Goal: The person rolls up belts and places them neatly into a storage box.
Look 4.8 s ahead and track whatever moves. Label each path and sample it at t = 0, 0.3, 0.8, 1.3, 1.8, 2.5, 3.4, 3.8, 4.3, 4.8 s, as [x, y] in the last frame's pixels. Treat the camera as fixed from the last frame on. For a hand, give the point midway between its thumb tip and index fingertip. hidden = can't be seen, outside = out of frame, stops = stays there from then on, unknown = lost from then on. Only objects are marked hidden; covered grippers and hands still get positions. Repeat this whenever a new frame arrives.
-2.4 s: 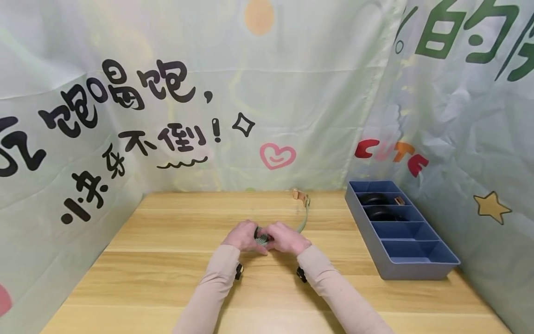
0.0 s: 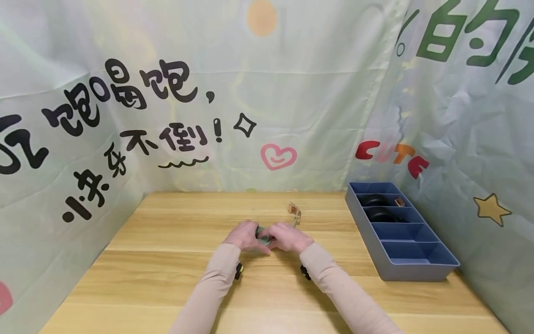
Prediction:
green belt with gold buckle: [264, 237] [265, 240] [265, 240] [266, 239] [266, 238] [264, 232] [267, 235] [268, 223] [274, 218] [279, 222]
left hand: [268, 246] [268, 248] [269, 247] [268, 248] [269, 248] [265, 234] [270, 240] [279, 219] stops
right hand: [267, 246] [268, 245] [269, 243] [267, 246] [268, 245] [267, 246] [272, 249] [274, 237] [281, 213] [284, 224]

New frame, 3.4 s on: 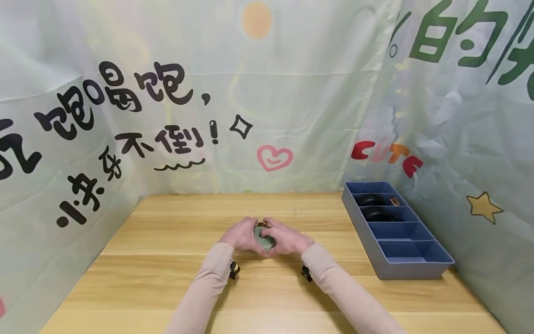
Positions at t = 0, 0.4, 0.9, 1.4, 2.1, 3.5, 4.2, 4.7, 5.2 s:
green belt with gold buckle: [264, 237] [265, 224] [271, 219] [276, 223] [296, 223] [386, 222] [369, 185] [360, 182] [361, 186]
left hand: [268, 241] [276, 220] [277, 218] [279, 221] [300, 220] [369, 257] [384, 261] [381, 258] [379, 256]
right hand: [269, 250] [271, 238] [278, 213] [281, 225] [301, 229] [392, 222] [377, 185] [369, 181] [371, 184]

